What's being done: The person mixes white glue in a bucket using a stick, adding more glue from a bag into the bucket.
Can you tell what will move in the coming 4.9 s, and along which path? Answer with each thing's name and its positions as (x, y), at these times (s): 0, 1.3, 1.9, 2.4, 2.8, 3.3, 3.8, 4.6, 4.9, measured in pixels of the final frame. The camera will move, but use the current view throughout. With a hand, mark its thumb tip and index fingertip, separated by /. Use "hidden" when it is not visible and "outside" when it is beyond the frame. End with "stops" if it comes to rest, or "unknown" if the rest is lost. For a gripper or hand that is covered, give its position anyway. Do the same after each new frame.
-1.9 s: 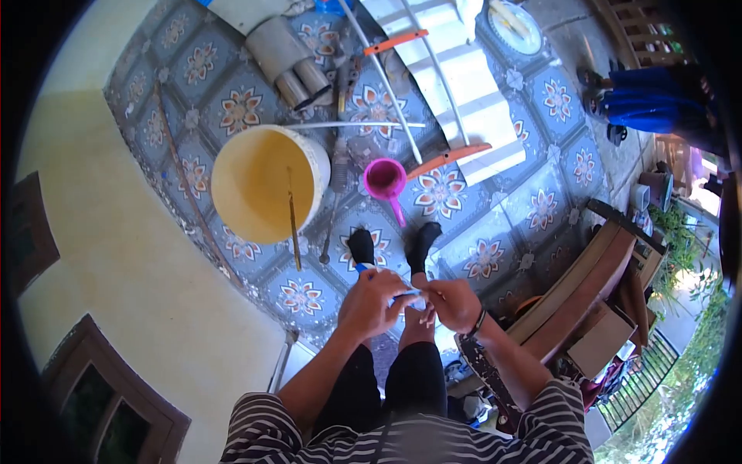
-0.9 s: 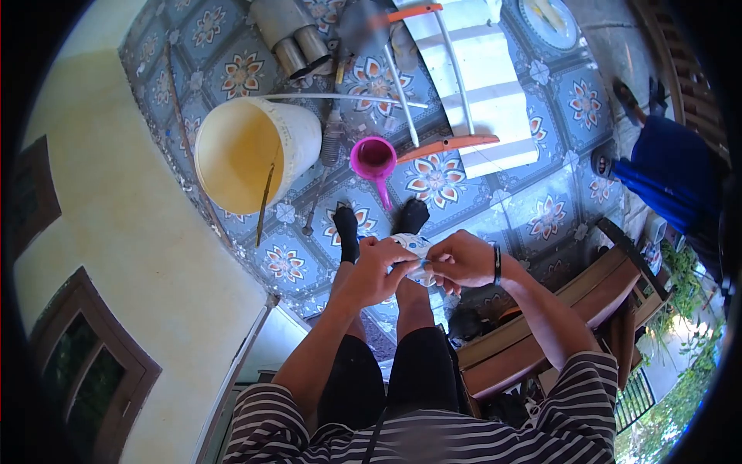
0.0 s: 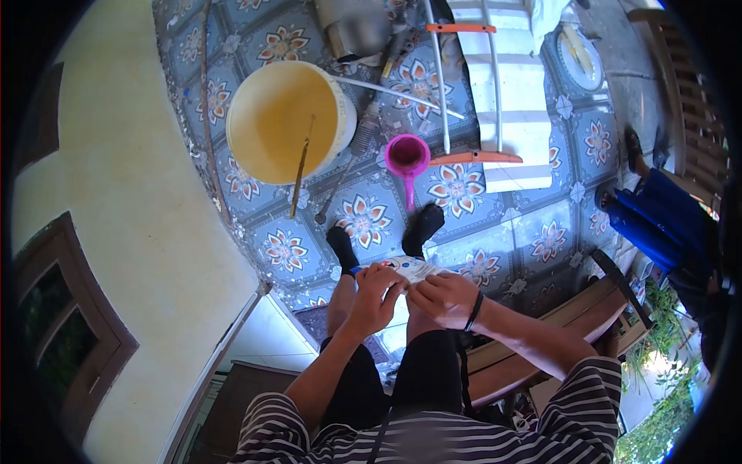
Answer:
blue and white FOX glue bag: (402, 271) (299, 298) (279, 303) (233, 250) (238, 202) (245, 179) (253, 167) (261, 162) (259, 164)
left hand: (400, 288)/(403, 286) (315, 317)/(308, 312) (276, 320)/(271, 316) (221, 276)/(215, 269) (228, 207)/(225, 200) (241, 146)/(253, 145) (253, 147)/(257, 137) (263, 142)/(266, 141) (261, 143)/(265, 142)
right hand: (425, 307)/(412, 289) (328, 300)/(328, 304) (429, 257)/(432, 261) (418, 136)/(426, 130) (245, 233)/(238, 177) (251, 180)/(255, 178) (262, 150)/(262, 161) stops

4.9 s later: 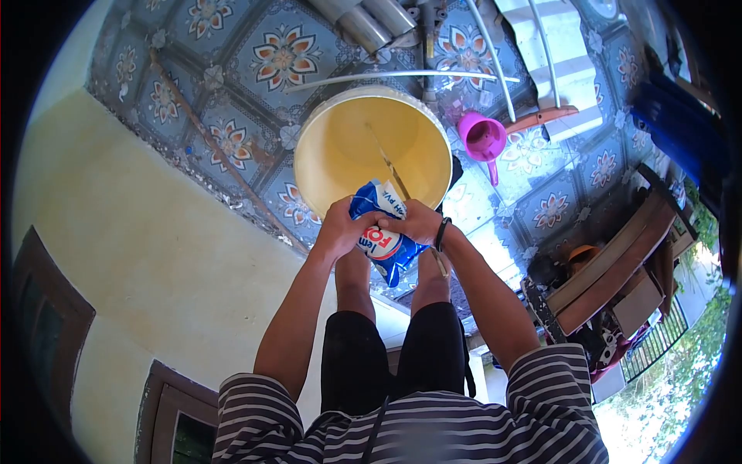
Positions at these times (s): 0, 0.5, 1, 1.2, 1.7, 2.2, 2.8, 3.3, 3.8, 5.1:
blue and white FOX glue bag: (384, 234) (375, 232) (370, 228) (369, 225) (367, 224) (367, 223) (375, 223) (375, 223) (381, 228) (388, 226)
left hand: (380, 215)/(375, 206) (368, 212)/(365, 202) (360, 205)/(358, 196) (360, 203)/(358, 195) (358, 205)/(357, 194) (357, 204)/(356, 194) (367, 203)/(365, 198) (368, 205)/(366, 199) (376, 211)/(372, 204) (383, 209)/(377, 198)
right hand: (377, 223)/(377, 220) (368, 219)/(367, 217) (371, 210)/(370, 204) (369, 207)/(370, 201) (367, 206)/(370, 201) (366, 204)/(368, 201) (374, 203)/(375, 196) (376, 206)/(377, 197) (381, 210)/(386, 202) (390, 209)/(391, 203)

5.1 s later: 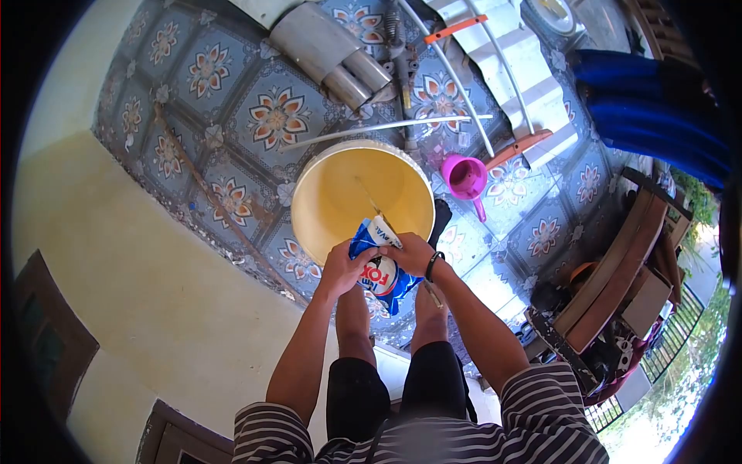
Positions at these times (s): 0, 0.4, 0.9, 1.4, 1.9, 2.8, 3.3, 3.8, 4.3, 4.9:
blue and white FOX glue bag: (380, 266) (383, 265) (378, 259) (373, 259) (367, 248) (363, 239) (362, 243) stops
left hand: (374, 249)/(368, 241) (372, 241)/(371, 241) (356, 237)/(360, 240) (354, 237)/(358, 240) (347, 243)/(352, 235) (346, 251)/(353, 241) (344, 247)/(350, 239) (342, 243)/(345, 238) (346, 245)/(348, 240) (348, 243)/(350, 238)
right hand: (381, 250)/(382, 245) (385, 249)/(385, 242) (388, 242)/(388, 236) (384, 239)/(385, 237) (385, 243)/(382, 233) (387, 249)/(375, 226) (384, 249)/(376, 233) (383, 251)/(378, 233) (385, 250)/(382, 234) (387, 248)/(385, 233)

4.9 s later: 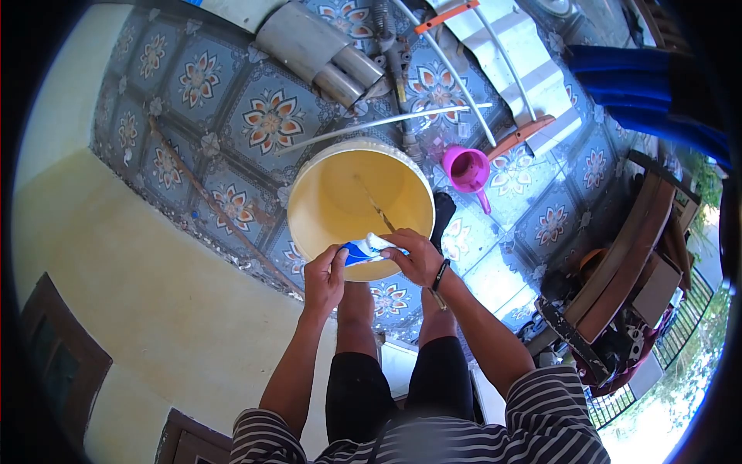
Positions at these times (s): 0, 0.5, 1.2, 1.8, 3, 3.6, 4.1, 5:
left hand: (344, 250)/(347, 245) (360, 248)/(356, 247) (366, 255)/(358, 248) (365, 243)/(359, 236) (370, 238)/(365, 235) (369, 230)/(367, 233) (371, 231)/(369, 234) (370, 224)/(368, 226)
right hand: (385, 253)/(382, 237) (381, 242)/(384, 246) (373, 257)/(380, 250) (374, 237)/(380, 238) (377, 235)/(384, 239) (374, 232)/(379, 234) (376, 232)/(380, 236) (380, 224)/(380, 232)

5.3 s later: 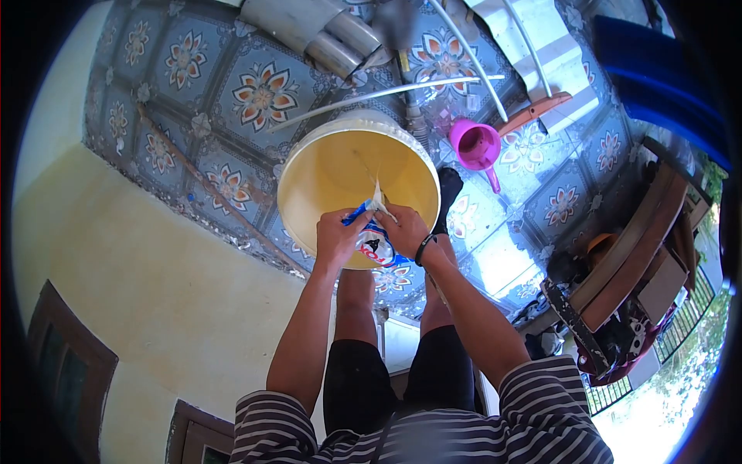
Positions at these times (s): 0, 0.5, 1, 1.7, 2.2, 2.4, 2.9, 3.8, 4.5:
blue and white FOX glue bag: (372, 235) (373, 234) (373, 236) (372, 224) (372, 222) (369, 225) (359, 232) (345, 255) (352, 254)
left hand: (370, 214)/(367, 213) (369, 212)/(366, 211) (368, 210)/(366, 209) (371, 206)/(368, 209) (371, 202)/(365, 200) (367, 204)/(363, 204) (355, 233)/(350, 226) (333, 261)/(331, 251) (334, 254)/(329, 241)
right hand: (379, 213)/(379, 216) (379, 212)/(380, 216) (379, 209)/(380, 215) (380, 204)/(381, 217) (380, 201)/(381, 214) (376, 205)/(379, 218) (380, 238)/(381, 228) (374, 268)/(374, 262) (373, 262)/(377, 247)

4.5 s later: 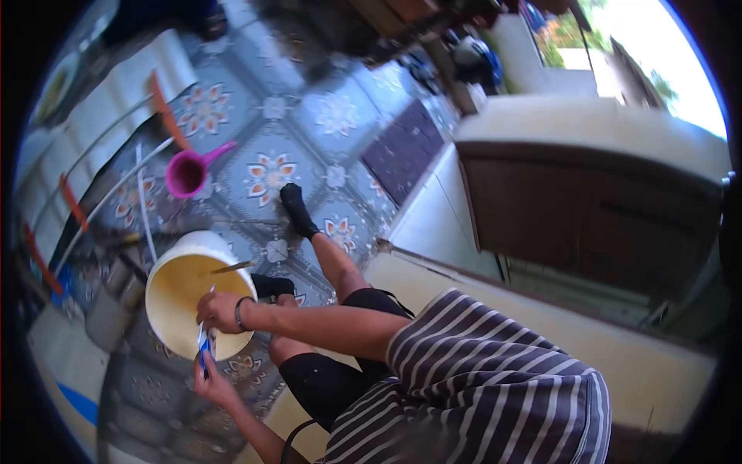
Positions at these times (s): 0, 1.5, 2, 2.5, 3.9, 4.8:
blue and white FOX glue bag: (205, 340) hidden (237, 301) (225, 328) stops
left hand: (202, 353)/(201, 350) (250, 300)/(241, 302) (248, 299)/(240, 300) (223, 348)/(223, 345) (216, 326)/(216, 323) (211, 325)/(213, 322)
right hand: (208, 328)/(201, 321) (382, 284)/(372, 296) (383, 285)/(373, 296) (370, 281)/(369, 272) (227, 331)/(228, 312) (213, 317)/(219, 310)

